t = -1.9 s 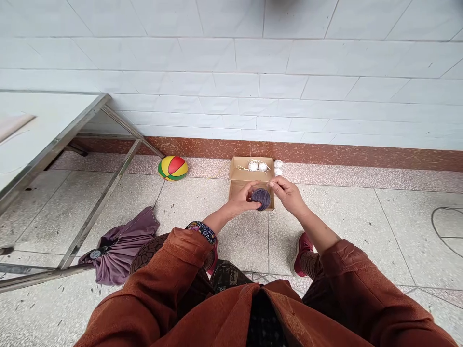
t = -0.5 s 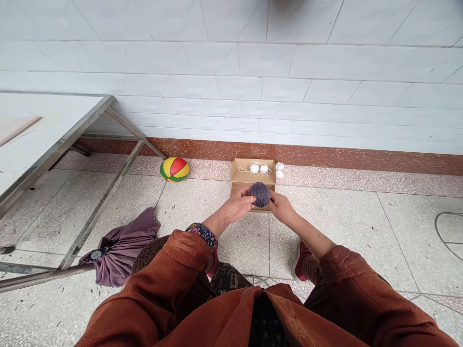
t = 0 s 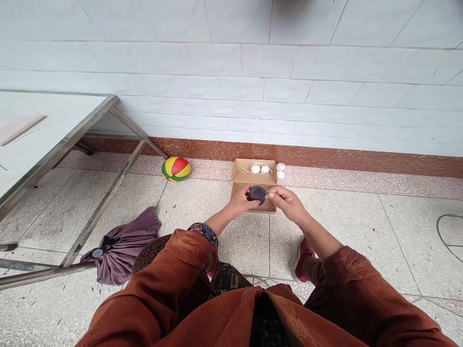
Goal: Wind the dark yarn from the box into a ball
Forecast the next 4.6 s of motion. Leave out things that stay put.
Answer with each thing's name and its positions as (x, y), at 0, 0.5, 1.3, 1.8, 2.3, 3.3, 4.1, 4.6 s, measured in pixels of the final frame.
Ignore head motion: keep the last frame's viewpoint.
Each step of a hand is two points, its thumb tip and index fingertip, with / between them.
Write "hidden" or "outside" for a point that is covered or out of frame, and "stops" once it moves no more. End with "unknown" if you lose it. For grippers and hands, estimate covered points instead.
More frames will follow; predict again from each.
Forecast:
dark purple yarn ball: (257, 195) (259, 194) (263, 201) (254, 192) (264, 202) (266, 203) (255, 193) (264, 206)
left hand: (261, 204)/(260, 189) (260, 199)/(263, 186) (262, 207)/(268, 190) (258, 198)/(256, 184) (259, 204)/(269, 189) (264, 208)/(269, 187) (261, 196)/(258, 188) (263, 207)/(270, 191)
right hand: (269, 195)/(267, 200) (263, 200)/(260, 202) (267, 195)/(266, 200) (262, 201)/(260, 207) (267, 194)/(266, 200) (271, 189)/(271, 196) (261, 202)/(259, 207) (268, 192)/(269, 197)

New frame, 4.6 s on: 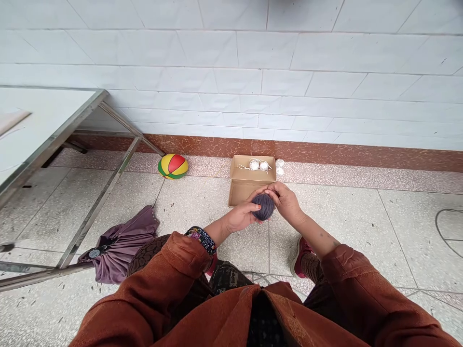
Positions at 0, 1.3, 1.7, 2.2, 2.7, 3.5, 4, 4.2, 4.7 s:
dark purple yarn ball: (263, 206) (263, 202) (251, 186) (262, 202) (250, 187) (256, 192) (254, 194) (263, 205) (251, 188)
left hand: (261, 207)/(269, 190) (261, 207)/(264, 194) (251, 190)/(252, 180) (262, 210)/(265, 188) (253, 191)/(252, 182) (255, 198)/(260, 183) (257, 200)/(259, 188) (263, 211)/(268, 189) (252, 192)/(253, 183)
right hand: (267, 190)/(268, 195) (270, 188)/(269, 193) (259, 201)/(258, 206) (271, 189)/(270, 192) (258, 203)/(257, 209) (264, 195)/(263, 200) (262, 204)/(260, 207) (269, 191)/(267, 194) (258, 203)/(258, 208)

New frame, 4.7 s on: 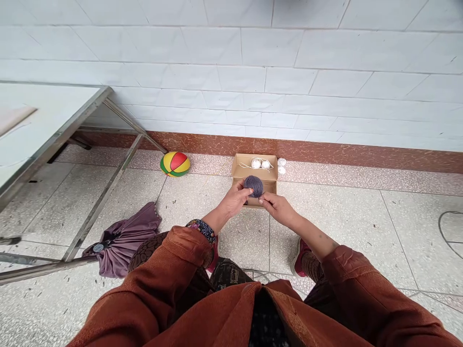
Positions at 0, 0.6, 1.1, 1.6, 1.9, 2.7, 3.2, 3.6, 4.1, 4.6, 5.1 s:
dark purple yarn ball: (252, 186) (266, 201) (252, 186) (263, 199) (260, 193) (266, 202) (250, 186) (267, 203) (251, 186) (261, 196) (250, 188)
left hand: (254, 190)/(255, 181) (264, 211)/(270, 184) (254, 190)/(253, 178) (265, 208)/(269, 189) (258, 198)/(264, 184) (264, 211)/(271, 186) (254, 191)/(253, 180) (264, 212)/(271, 186) (254, 191)/(254, 180) (258, 204)/(265, 183) (254, 193)/(254, 180)
right hand: (260, 201)/(259, 206) (270, 188)/(270, 193) (262, 198)/(262, 203) (270, 188)/(267, 192) (267, 192)/(265, 196) (271, 188)/(270, 193) (256, 209)/(256, 214) (271, 185)/(272, 192) (256, 206)/(257, 211) (268, 187)/(267, 192) (259, 201)/(258, 205)

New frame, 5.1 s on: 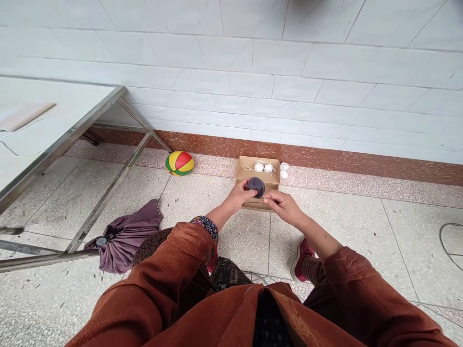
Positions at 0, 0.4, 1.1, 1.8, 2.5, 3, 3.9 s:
dark purple yarn ball: (255, 188) (269, 201) (259, 194) (258, 193) (256, 191) (265, 195) (254, 193)
left hand: (259, 193)/(259, 181) (265, 204)/(272, 185) (264, 201)/(265, 186) (252, 191)/(265, 183) (263, 195)/(259, 185) (264, 200)/(267, 186) (256, 198)/(257, 187)
right hand: (264, 200)/(263, 204) (272, 187)/(272, 193) (266, 197)/(264, 200) (268, 193)/(267, 198) (267, 199)/(265, 201) (270, 192)/(268, 196) (261, 202)/(258, 203)

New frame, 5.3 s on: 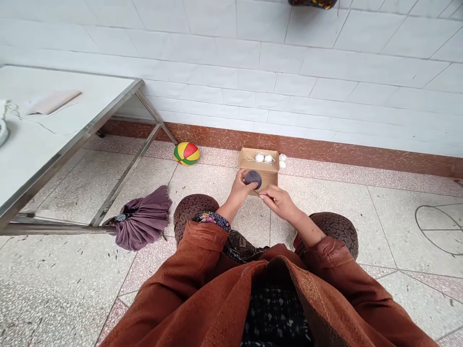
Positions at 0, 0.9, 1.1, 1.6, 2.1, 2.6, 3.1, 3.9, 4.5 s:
dark purple yarn ball: (252, 180) (252, 179) (261, 186) (251, 174) (249, 180) (255, 176) (262, 187) (256, 183) (250, 181)
left hand: (256, 184)/(248, 170) (257, 182)/(250, 168) (265, 192)/(260, 172) (250, 178)/(254, 166) (254, 181)/(252, 175) (255, 177)/(255, 166) (264, 193)/(263, 173) (259, 185)/(260, 176) (249, 182)/(253, 175)
right hand: (260, 196)/(257, 198) (264, 193)/(263, 195) (267, 181)/(266, 184) (269, 183)/(268, 186) (267, 185)/(262, 187) (260, 186)/(257, 189) (269, 177)/(267, 181) (264, 184)/(262, 187) (260, 186)/(259, 190)

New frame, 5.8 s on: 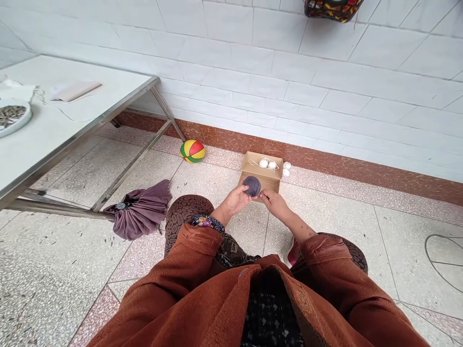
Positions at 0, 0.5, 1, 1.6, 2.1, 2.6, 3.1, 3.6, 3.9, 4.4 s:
dark purple yarn ball: (251, 186) (256, 193) (256, 188) (260, 198) (251, 185) (261, 199) (249, 184) (260, 198) (257, 191) (254, 171)
left hand: (250, 187)/(254, 179) (261, 199)/(259, 188) (255, 191)/(259, 185) (261, 203)/(264, 186) (253, 187)/(253, 181) (262, 206)/(265, 186) (252, 186)/(250, 178) (260, 204)/(263, 182) (256, 194)/(262, 182) (260, 179)/(261, 165)
right hand: (260, 195)/(259, 199) (264, 196)/(263, 198) (263, 192)/(261, 195) (268, 188)/(265, 191) (255, 202)/(255, 206) (268, 186)/(266, 190) (253, 204)/(253, 208) (269, 184)/(267, 187) (265, 190)/(264, 194) (261, 180)/(258, 182)

